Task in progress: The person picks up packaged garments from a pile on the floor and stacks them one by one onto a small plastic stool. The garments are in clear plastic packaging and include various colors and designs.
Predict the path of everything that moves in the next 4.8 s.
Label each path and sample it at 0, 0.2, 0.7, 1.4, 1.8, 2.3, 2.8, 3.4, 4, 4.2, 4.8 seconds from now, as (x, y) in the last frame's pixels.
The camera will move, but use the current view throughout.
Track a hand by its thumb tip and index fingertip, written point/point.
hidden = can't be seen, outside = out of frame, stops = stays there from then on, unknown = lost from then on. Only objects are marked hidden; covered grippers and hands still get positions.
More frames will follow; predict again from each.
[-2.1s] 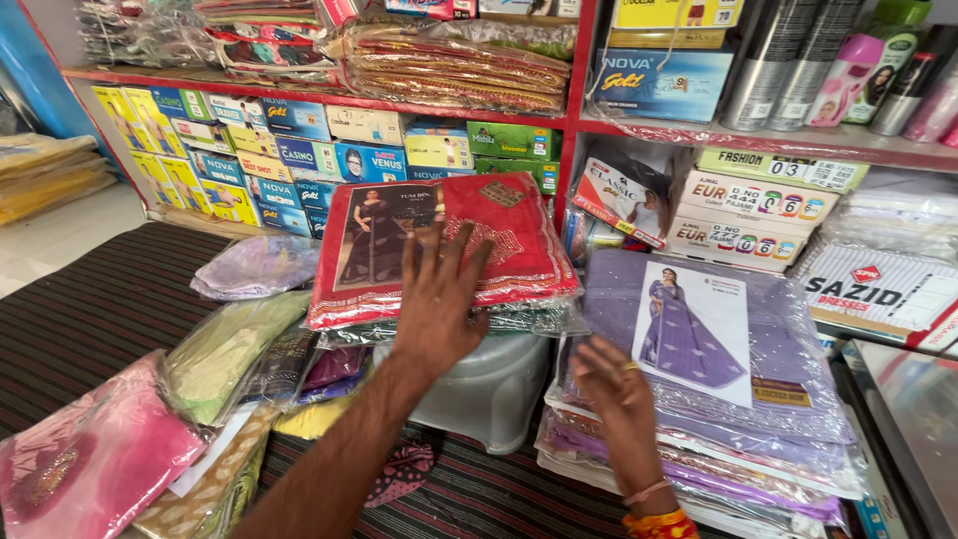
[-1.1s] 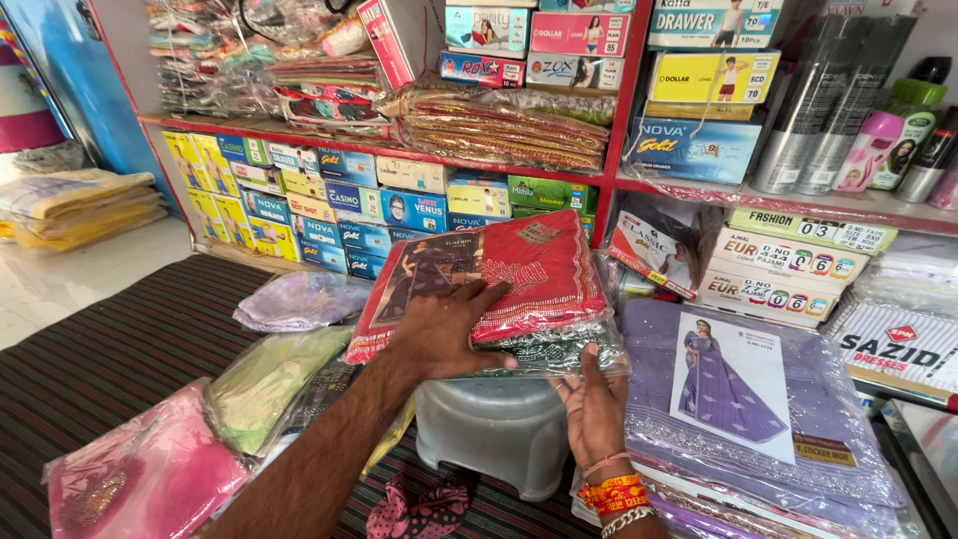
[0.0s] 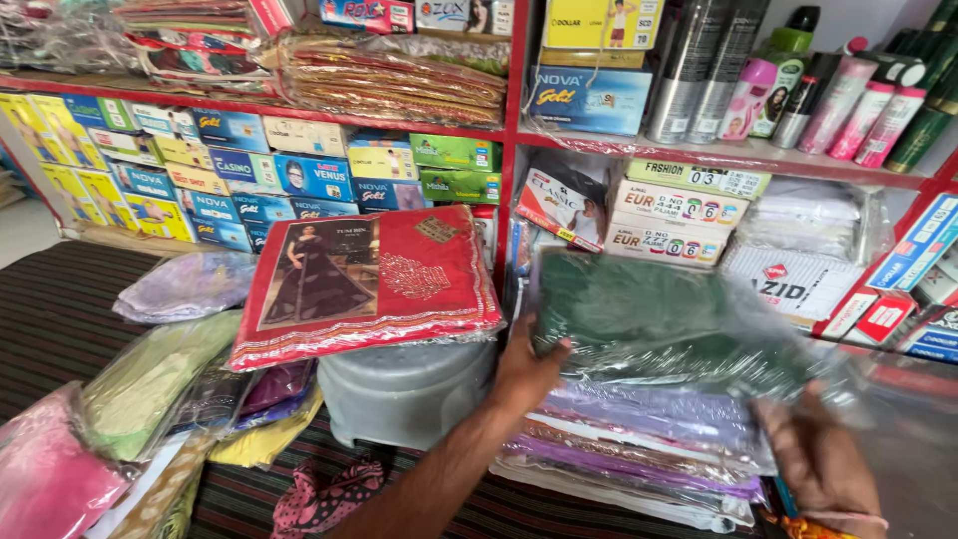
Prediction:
red saree in plastic packet: (371, 281) (371, 281) (371, 281) (371, 281) (371, 281) (371, 281) (371, 281) (369, 266) (659, 292) (664, 314) (657, 312)
dark green saree in plastic packet: (666, 322) (646, 326) (646, 316) (646, 313) (647, 315) (657, 317) (682, 311) (703, 363) stops
left hand: (576, 338)/(548, 311) (543, 348)/(517, 316) (567, 337)/(536, 293) (618, 290)/(583, 249) (610, 285)/(569, 246) (567, 283)/(534, 253) (594, 307)/(577, 261) (369, 324)/(383, 277) (630, 315)/(662, 281) (675, 389)/(695, 343) (607, 373)/(592, 296)
right hand: (802, 391)/(789, 383) (772, 407)/(793, 397) (783, 377)/(787, 374) (717, 357)/(743, 339) (721, 360)/(748, 342) (754, 368)/(785, 360) (676, 336)/(694, 312) (514, 368)/(515, 330) (877, 342)/(786, 292) (816, 364)/(797, 353) (774, 371)/(785, 355)

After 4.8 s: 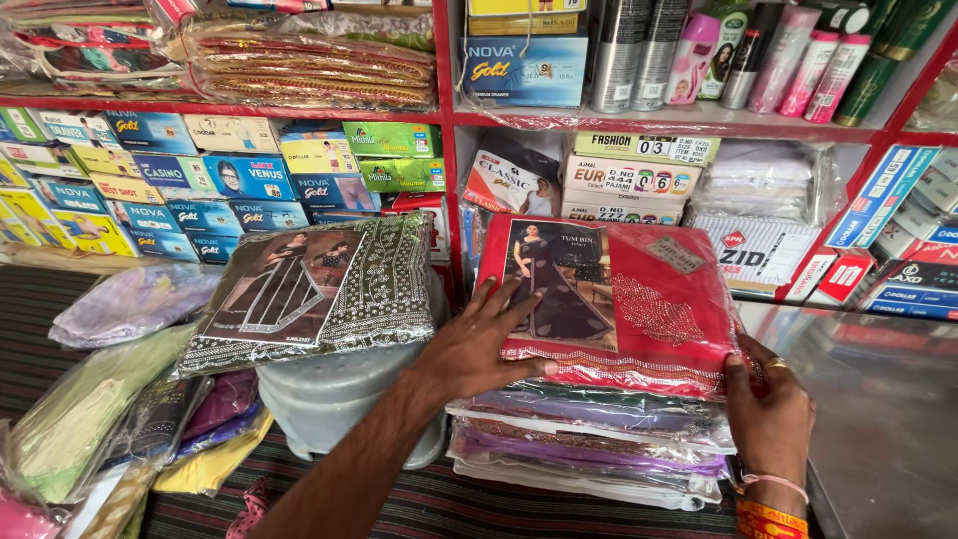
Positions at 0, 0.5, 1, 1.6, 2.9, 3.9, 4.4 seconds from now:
left hand: (552, 378)/(537, 292) (530, 309)/(504, 264) (497, 283)/(483, 257) (479, 285)/(478, 273) (463, 335)/(465, 334) (508, 339)/(483, 304) (573, 253)/(547, 223)
right hand: (735, 358)/(747, 339) (744, 356)/(765, 345) (745, 359)/(766, 356) (735, 358)/(758, 355) (789, 379)/(742, 382) (784, 334)/(788, 318) (669, 256)/(680, 231)

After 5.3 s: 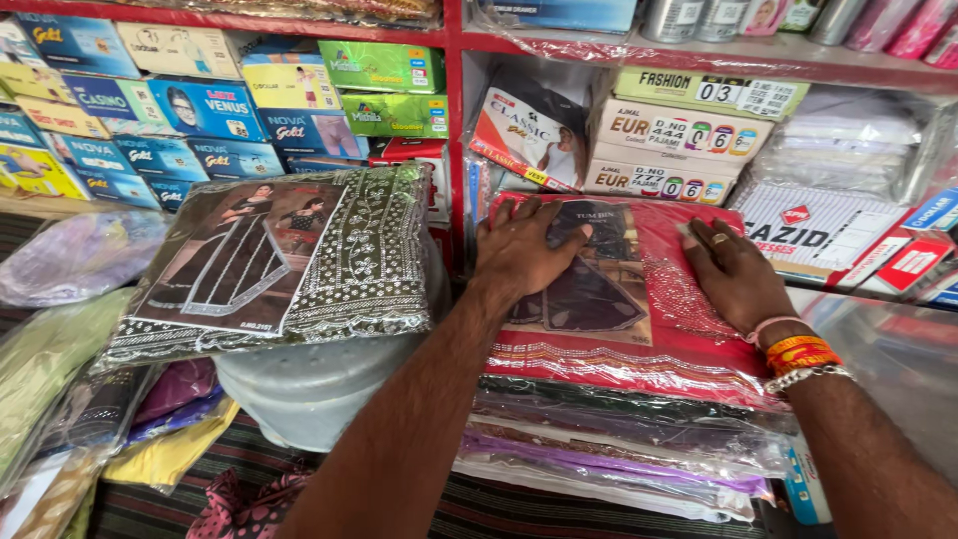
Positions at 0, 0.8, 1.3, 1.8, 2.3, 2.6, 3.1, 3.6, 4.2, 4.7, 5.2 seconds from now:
olive patterned garment in plastic packet: (284, 262) (284, 262) (284, 262) (286, 266) (231, 257) (370, 123) (671, 259) (664, 260) (627, 248) (613, 256) (617, 252)
left hand: (588, 233)/(554, 199) (583, 236)/(553, 200) (580, 255)/(552, 199) (360, 369)/(348, 276) (229, 255)/(190, 215) (330, 158)/(276, 66) (755, 405)/(779, 336) (531, 264)/(509, 258) (574, 268)/(517, 195) (592, 273)/(540, 212) (595, 269)/(542, 202)
right hand: (689, 246)/(697, 222) (683, 246)/(693, 223) (692, 258)/(699, 232) (578, 315)/(597, 265) (451, 429)/(481, 354) (619, 366)/(615, 309) (838, 372)/(842, 317) (804, 346)/(845, 327) (730, 333)/(771, 291) (720, 340)/(756, 295) (717, 334)/(759, 292)

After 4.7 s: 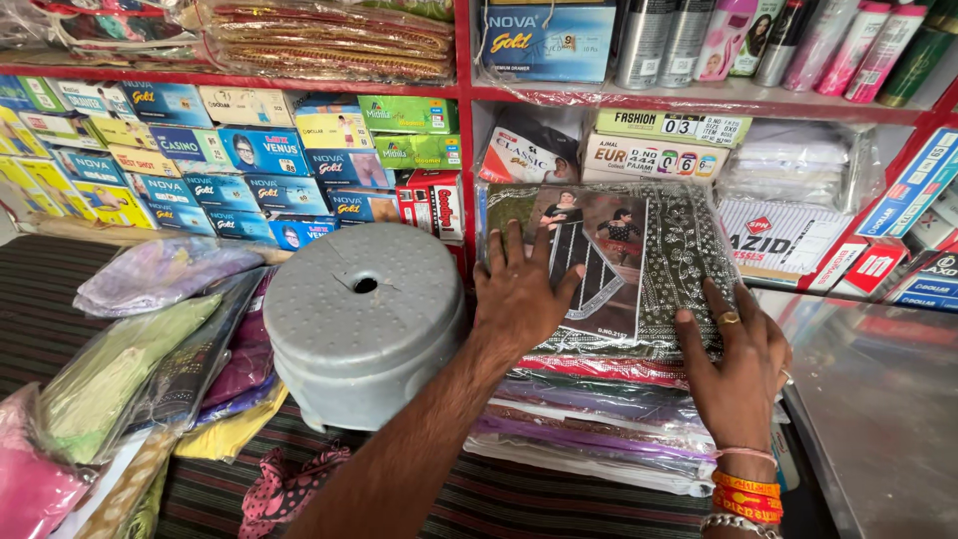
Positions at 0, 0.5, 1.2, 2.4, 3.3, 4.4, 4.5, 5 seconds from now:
pink and black dotted cloth: (289, 487) (289, 487) (289, 487) (289, 487) (289, 487) (231, 465) (206, 448) (101, 444)
left hand: (580, 271)/(539, 225) (583, 268)/(540, 218) (604, 245)/(562, 198) (604, 260)/(622, 242) (471, 366)/(463, 313) (233, 453)/(231, 448) (197, 439)/(202, 432) (69, 431)/(95, 414)
right hand: (681, 320)/(709, 285) (678, 316)/(712, 284) (675, 310)/(710, 281) (673, 313)/(706, 283) (491, 380)/(490, 338) (294, 462)/(337, 430) (272, 453)/(300, 431) (150, 430)/(169, 410)

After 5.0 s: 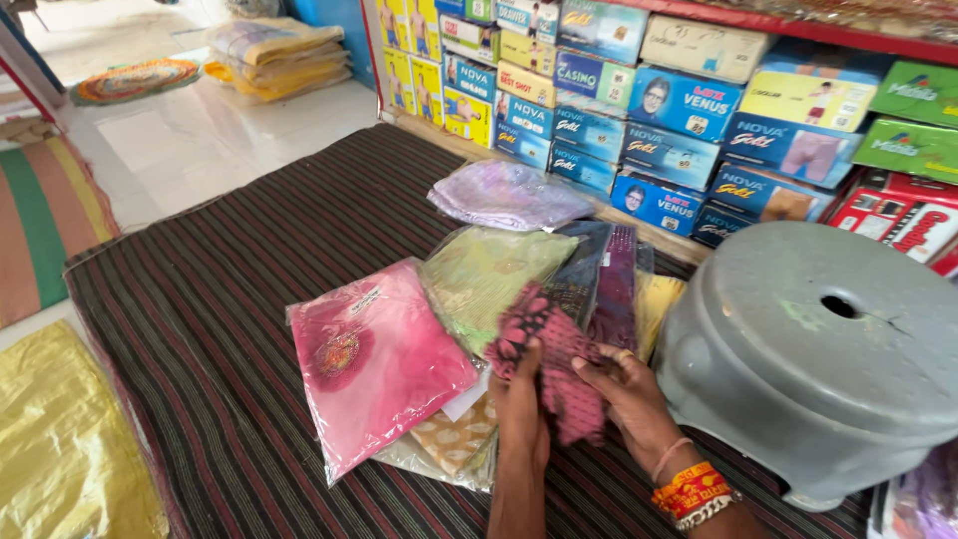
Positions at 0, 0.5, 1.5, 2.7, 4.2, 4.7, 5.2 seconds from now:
pink and black dotted cloth: (548, 362) (370, 373) (451, 367) (703, 257) (741, 291) (742, 280) (789, 423)
pink garment in plastic packet: (374, 359) (381, 347) (491, 350) (845, 372) (815, 353) stops
left hand: (534, 340)/(531, 326) (355, 372)/(352, 390) (413, 364)/(417, 359) (764, 286)/(711, 256) (746, 250)/(722, 211) (743, 246)/(710, 213) (808, 434)/(783, 380)
right hand: (579, 366)/(580, 348) (472, 379)/(483, 368) (547, 337)/(545, 323) outside (804, 308)/(833, 265) (795, 317)/(826, 265) (798, 314)/(825, 265)

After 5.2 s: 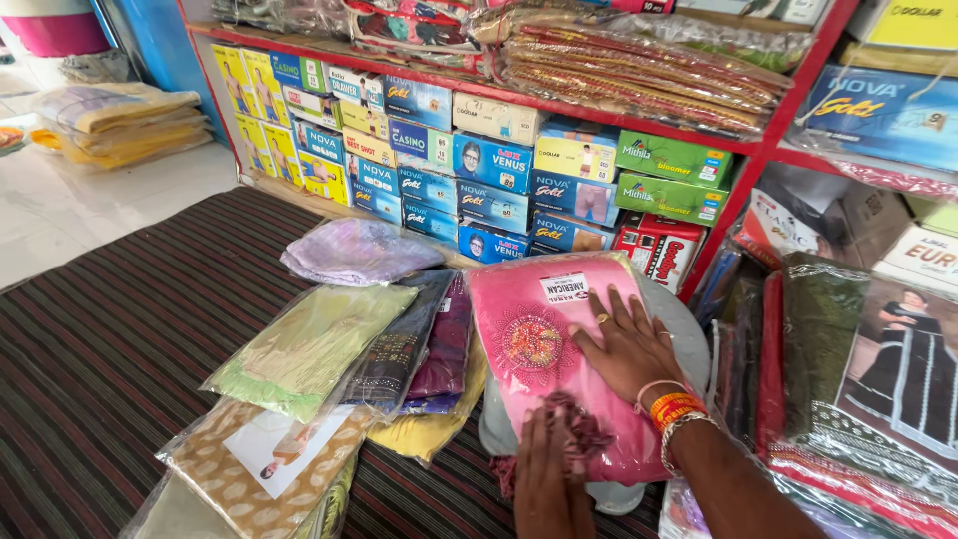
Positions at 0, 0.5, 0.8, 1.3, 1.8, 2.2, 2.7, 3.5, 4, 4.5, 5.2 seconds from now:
pink and black dotted cloth: (561, 437) (565, 305) (567, 329) (580, 363) (616, 344) (596, 447) (529, 419) (476, 496) (405, 448) (397, 388) (531, 290)
pink garment in plastic packet: (566, 364) (566, 364) (566, 364) (566, 364) (566, 364) (566, 364) (571, 368) (582, 372) (593, 284) (579, 367) (581, 361)
left hand: (574, 444)/(555, 398) (581, 289)/(551, 252) (603, 334)/(596, 290) (584, 320)/(563, 279) (652, 326)/(649, 290) (669, 451)/(670, 400) (520, 412)/(508, 369) (455, 415)/(504, 418) (371, 407)/(418, 398) (343, 340)/(392, 317) (575, 283)/(562, 254)
right hand: (574, 336)/(594, 291) (612, 319)/(623, 278) (628, 329)/(618, 297) (625, 322)/(620, 291) (681, 292)/(674, 280) (589, 318)/(588, 298) (601, 330)/(608, 305) (579, 482)/(543, 414) (720, 250)/(697, 243) (688, 337)/(671, 339) (683, 350)/(677, 364)

